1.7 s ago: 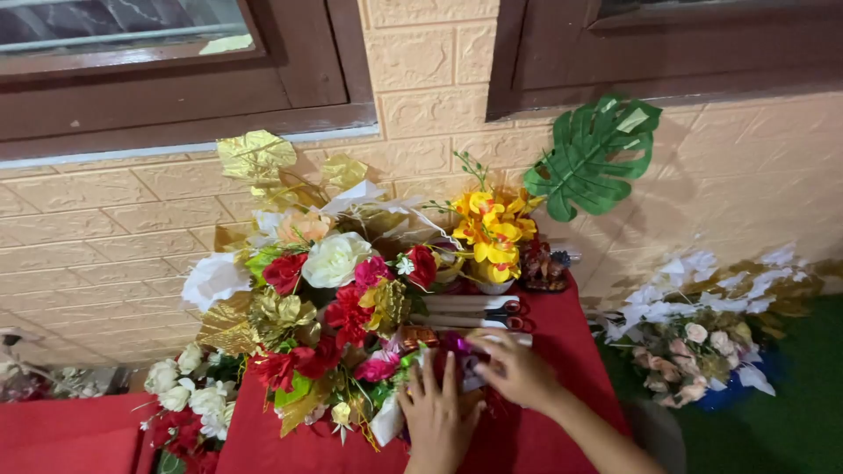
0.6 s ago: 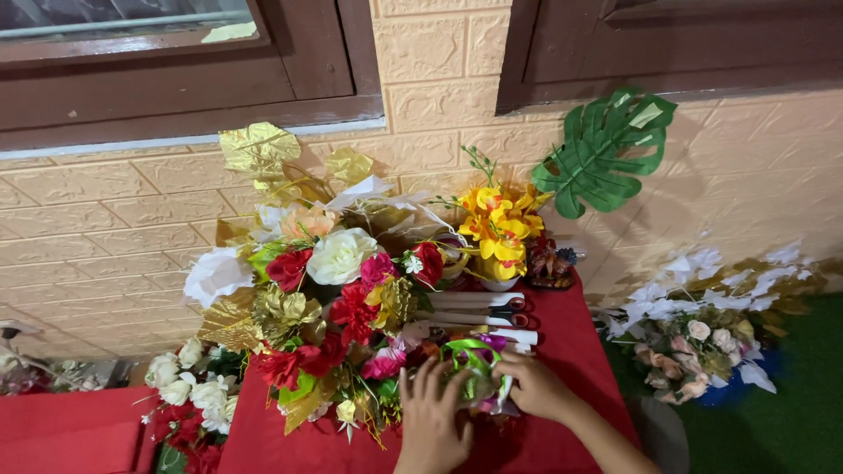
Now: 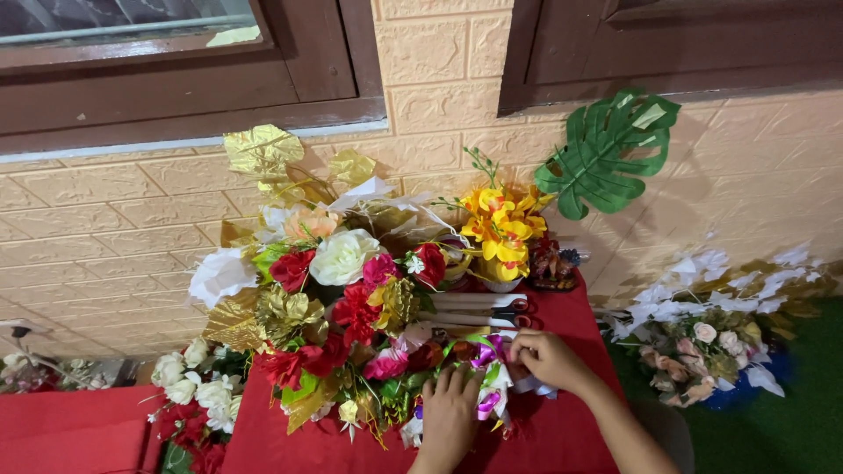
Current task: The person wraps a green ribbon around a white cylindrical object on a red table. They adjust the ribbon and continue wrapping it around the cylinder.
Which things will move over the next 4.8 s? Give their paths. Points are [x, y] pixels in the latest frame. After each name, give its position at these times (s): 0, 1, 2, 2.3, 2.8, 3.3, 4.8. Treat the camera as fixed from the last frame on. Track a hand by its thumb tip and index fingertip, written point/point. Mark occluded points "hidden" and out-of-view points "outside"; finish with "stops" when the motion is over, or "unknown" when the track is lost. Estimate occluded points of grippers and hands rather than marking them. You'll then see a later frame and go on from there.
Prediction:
white cylindrical tube: [477, 300] [476, 298] [491, 301] [510, 303] [521, 371] [516, 416] [506, 413]
bunch of assorted ribbons: [479, 379] [477, 381] [472, 387] [476, 386] [464, 388] stops
left hand: [472, 398]/[482, 370] [473, 409]/[467, 380] [442, 405]/[416, 355] [442, 400]/[423, 358] [410, 393]/[411, 366] [486, 445]/[506, 461] [482, 448]/[484, 466]
right hand: [521, 352]/[513, 364] [516, 307]/[512, 295] [543, 307]/[538, 295] [570, 319]/[567, 306] [601, 357]/[588, 344] [563, 367]/[546, 345] [503, 452]/[502, 451]

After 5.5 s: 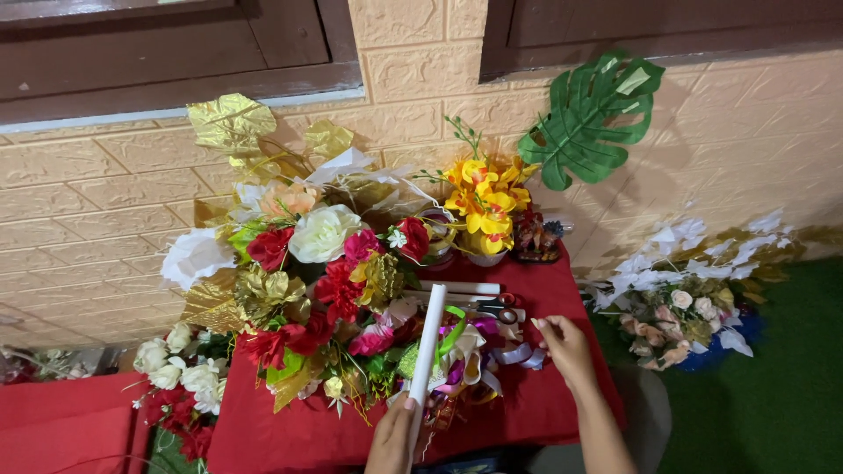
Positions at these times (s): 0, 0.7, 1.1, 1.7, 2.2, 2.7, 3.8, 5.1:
white cylindrical tube: [424, 362] [427, 363] [424, 365] [385, 360] [380, 355] [387, 349] [422, 368] [443, 390]
green glitter ribbon: [410, 359] [410, 359] [410, 359] [410, 359] [410, 359] [422, 363] [432, 384] [410, 371]
left hand: [413, 399]/[435, 402] [414, 399]/[437, 405] [409, 403]/[425, 398] [390, 395]/[401, 390] [405, 380]/[395, 364] [420, 382]/[412, 379] [443, 396]/[426, 388] [448, 403]/[440, 400]
right hand: [540, 323]/[538, 324] [525, 311]/[526, 320] [526, 315]/[528, 322] [515, 319]/[515, 307] [437, 381]/[432, 369] [431, 382]/[423, 369] [450, 385]/[446, 380] [458, 391]/[459, 390]

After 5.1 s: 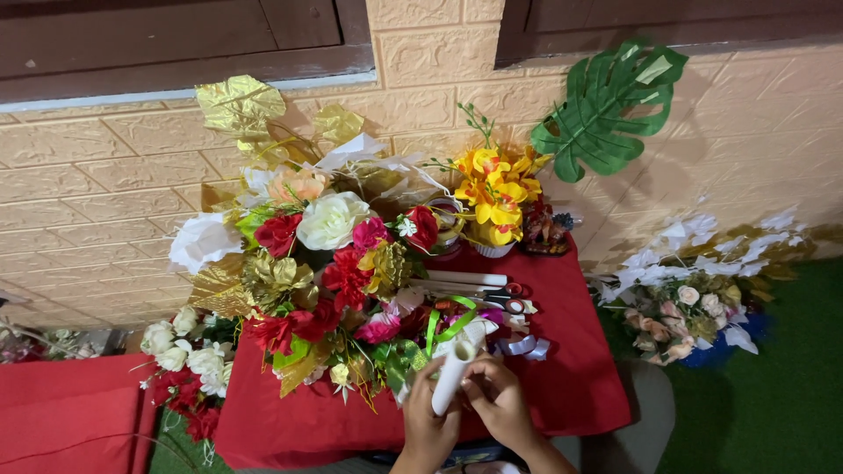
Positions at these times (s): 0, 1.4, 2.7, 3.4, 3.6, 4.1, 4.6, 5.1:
white cylindrical tube: [449, 379] [433, 368] [430, 368] [432, 364] [426, 361] [430, 365] stops
green glitter ribbon: [419, 359] [412, 358] [447, 384] [455, 383] stops
left hand: [454, 392]/[446, 389] [457, 394]/[455, 380] [453, 392]/[453, 373] [461, 394]/[447, 399] stops

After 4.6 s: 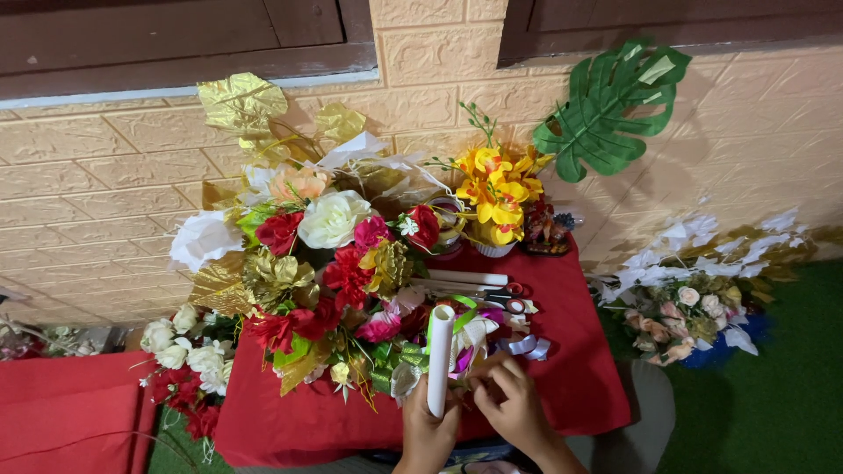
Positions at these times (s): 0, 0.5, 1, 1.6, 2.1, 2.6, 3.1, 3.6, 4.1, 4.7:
white cylindrical tube: [439, 366] [436, 366] [443, 368] [441, 363] [437, 360] [438, 360] [438, 360] [433, 357] [420, 357] [438, 360]
green glitter ribbon: [457, 383] [455, 383] [460, 383] [418, 360] [414, 359] [415, 359] [414, 358] [411, 357] [449, 377] [458, 381]
right hand: [474, 381]/[472, 378] [472, 389]/[464, 379] [477, 379]/[476, 376] [492, 367]/[489, 368] [553, 300]/[551, 298] [534, 299]/[533, 296] [536, 303]/[533, 301] [543, 305]/[534, 294] [464, 391]/[468, 379] [474, 388]/[475, 387]

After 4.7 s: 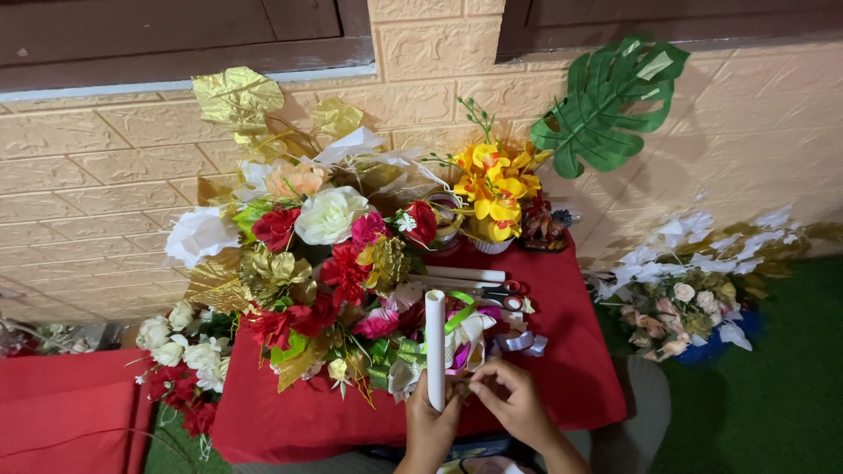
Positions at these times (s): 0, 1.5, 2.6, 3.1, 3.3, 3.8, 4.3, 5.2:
white cylindrical tube: [436, 355] [412, 370] [311, 366] [300, 372] [292, 377] [278, 382] [272, 383] [178, 430]
green glitter ribbon: [456, 377] [468, 399] [465, 411] [479, 379] [478, 381] [478, 375] [486, 367] [479, 378]
left hand: [464, 388]/[458, 380] [451, 385]/[433, 389] [359, 361]/[346, 369] [335, 366]/[320, 376] [325, 372]/[312, 388] [319, 369]/[307, 391] [293, 372]/[290, 382] [226, 398]/[213, 415]
right hand: [472, 384]/[473, 382] [515, 443]/[516, 448] [566, 425]/[563, 430] [637, 385]/[629, 388] [642, 378]/[633, 384] [651, 375]/[644, 378] [688, 371]/[681, 370] [731, 364]/[731, 370]

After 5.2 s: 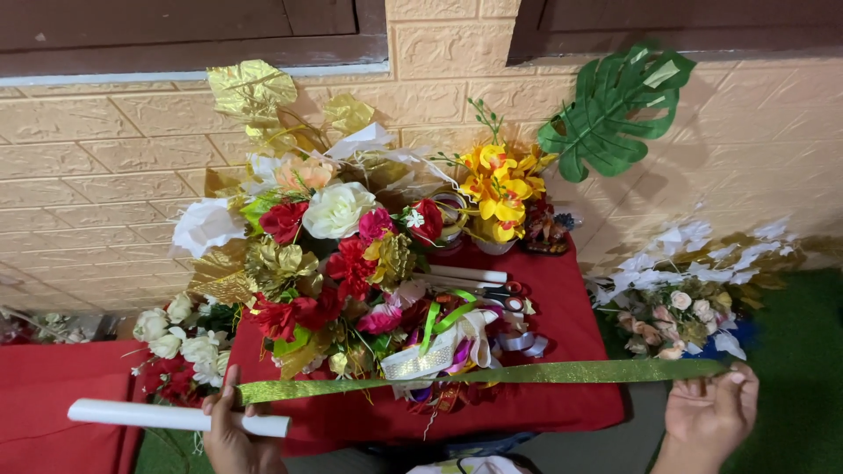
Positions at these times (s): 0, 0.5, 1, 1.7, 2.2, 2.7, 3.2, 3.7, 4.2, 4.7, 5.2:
white cylindrical tube: [180, 419] [256, 372] [449, 348] [444, 349] [457, 347] [467, 355] [489, 383] [481, 389] [477, 393] [477, 395] [481, 400]
green glitter ribbon: [482, 375] [476, 379] [422, 390] [408, 388] [406, 389] [405, 387] [414, 389] stops
left hand: [229, 389]/[216, 405] [304, 369]/[287, 350] [480, 391]/[478, 377] [484, 386]/[465, 390] [463, 378]/[467, 365] [470, 380]/[466, 362] [490, 406]/[486, 373] [485, 412]/[488, 370] [483, 418]/[507, 372] [486, 424]/[505, 371] [489, 427]/[499, 368]
right hand: [730, 368]/[730, 375] [654, 362]/[646, 355] [548, 379]/[541, 381] [493, 393]/[483, 369] [523, 374]/[520, 366] [563, 346]/[567, 343] [539, 347]/[542, 341] [537, 349]/[533, 336] [519, 368]/[515, 361] stops

